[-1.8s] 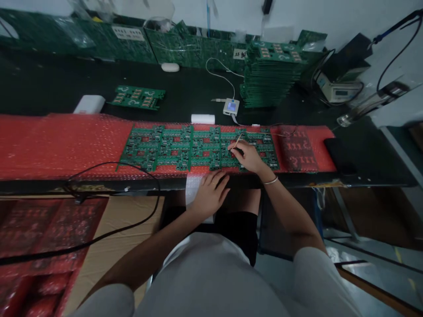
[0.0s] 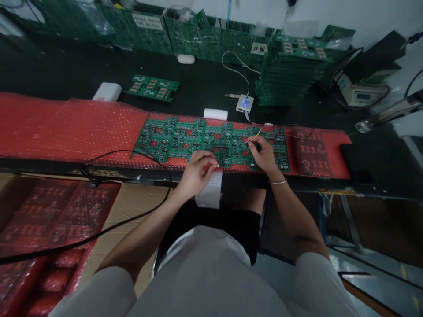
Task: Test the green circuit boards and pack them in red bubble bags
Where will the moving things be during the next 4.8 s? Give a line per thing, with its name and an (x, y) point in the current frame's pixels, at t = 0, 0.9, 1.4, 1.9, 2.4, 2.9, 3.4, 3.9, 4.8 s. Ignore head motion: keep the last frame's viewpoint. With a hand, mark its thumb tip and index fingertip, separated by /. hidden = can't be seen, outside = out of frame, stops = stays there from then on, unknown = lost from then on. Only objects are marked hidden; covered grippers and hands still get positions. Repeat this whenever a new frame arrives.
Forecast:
wired test probe: (251, 139) (252, 138) (248, 128) (227, 118) stops
left hand: (215, 164)/(218, 165) (234, 137)/(236, 140) (240, 151)/(237, 145) (213, 173)/(217, 161) (210, 185)/(210, 182) (208, 185)/(211, 185) (208, 185)/(210, 186) (221, 133)/(222, 136) (218, 141)/(225, 137)
right hand: (248, 143)/(246, 143) (249, 141)/(248, 141) (244, 129)/(243, 132) (224, 119)/(224, 124) (223, 121)/(225, 124) (223, 120)/(224, 124) (222, 121)/(224, 124) (224, 118)/(225, 122) (224, 117)/(227, 124)

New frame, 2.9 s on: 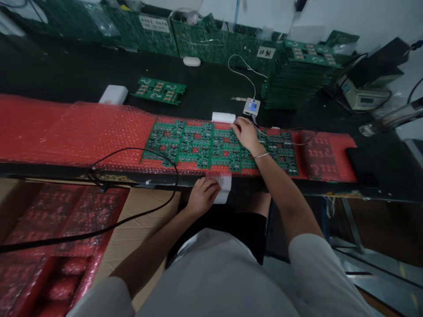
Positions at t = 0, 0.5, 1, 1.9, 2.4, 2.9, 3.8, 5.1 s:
wired test probe: (235, 122) (234, 122) (235, 120) (238, 120) (234, 148) (233, 149) (233, 149) (223, 143)
white label backing strip: (223, 189) (222, 195) (216, 199) (216, 199) (216, 199) (221, 202) stops
left hand: (218, 188)/(220, 189) (218, 189)/(219, 190) (230, 136)/(231, 139) (226, 144)/(234, 140) (215, 151)/(224, 143) (223, 191)/(223, 188) (227, 165)/(229, 167) (224, 180)/(229, 172)
right hand: (232, 124)/(232, 128) (231, 124)/(232, 127) (233, 121)/(233, 125) (235, 121)/(236, 128) (230, 150)/(233, 153) (229, 151)/(232, 154) (229, 151)/(231, 153) (221, 147)/(218, 148)

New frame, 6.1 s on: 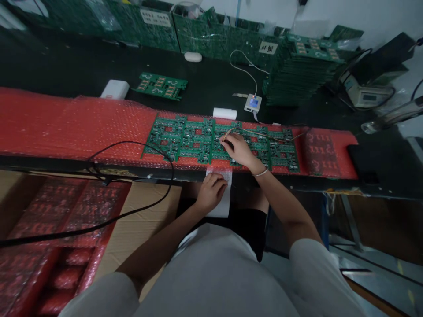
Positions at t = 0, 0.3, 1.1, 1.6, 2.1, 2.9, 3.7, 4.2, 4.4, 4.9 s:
wired test probe: (223, 138) (224, 138) (230, 133) (231, 131) (206, 112) (206, 115) (206, 115) (205, 116) (205, 116) (204, 131)
left hand: (225, 183)/(227, 185) (219, 175)/(223, 177) (217, 134)/(219, 136) (218, 142)/(222, 140) (214, 163)/(218, 150) (225, 188)/(226, 184) (205, 145)/(208, 147) (202, 129)/(203, 131) (201, 129)/(204, 129) (197, 137)/(206, 135)
right hand: (222, 142)/(219, 143) (222, 142)/(219, 143) (228, 138)/(227, 138) (228, 132)/(227, 132) (201, 114)/(205, 119) (202, 117)/(205, 119) (203, 117)/(205, 119) (202, 117)/(204, 118) (203, 117)/(204, 119) (198, 131)/(205, 137)

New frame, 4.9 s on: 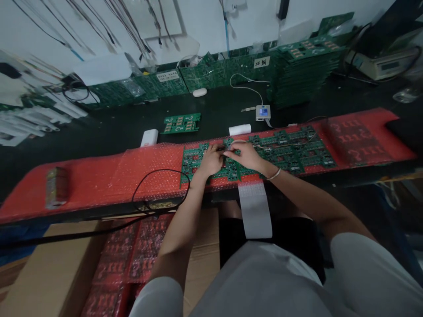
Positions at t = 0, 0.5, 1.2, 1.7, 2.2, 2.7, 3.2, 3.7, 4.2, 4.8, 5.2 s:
wired test probe: (228, 150) (228, 160) (228, 160) (228, 160) (228, 159) (228, 159) (228, 160) (218, 156) stops
left hand: (221, 156)/(229, 152) (216, 175)/(222, 167) (245, 208)/(247, 193) (243, 202)/(244, 196) (241, 199)/(244, 200) (228, 174)/(230, 174) (235, 183)/(234, 176) (238, 190)/(234, 176) (237, 189)/(234, 175) (246, 198)/(247, 196) (244, 197)/(247, 198)
right hand: (223, 151)/(230, 154) (224, 163)/(227, 164) (224, 163)/(229, 165) (224, 162)/(229, 164) (224, 162)/(228, 164) (225, 162)/(228, 164) (224, 162)/(228, 164) (216, 159)/(214, 161) (216, 160)/(213, 163) (217, 160)/(218, 162) (217, 160)/(217, 162)

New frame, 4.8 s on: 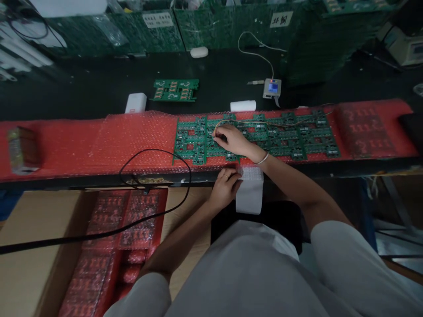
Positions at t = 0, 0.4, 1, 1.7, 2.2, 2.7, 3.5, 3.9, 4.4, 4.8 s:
wired test probe: (215, 134) (215, 133) (225, 121) (218, 127) (216, 129) (220, 122) (222, 113) stops
small white sticker: hidden hidden (215, 145) (213, 132) (211, 132) stops
left hand: (241, 180)/(243, 178) (240, 179)/(243, 180) (210, 145)/(212, 147) (209, 129)/(211, 131) (206, 126)/(210, 128) (202, 145)/(205, 147) (203, 160)/(207, 160) stops
right hand: (214, 138)/(215, 139) (214, 138)/(214, 139) (222, 125)/(220, 126) (219, 129)/(215, 131) (216, 133)/(214, 133) (219, 118)/(220, 123) (219, 110)/(226, 115) stops

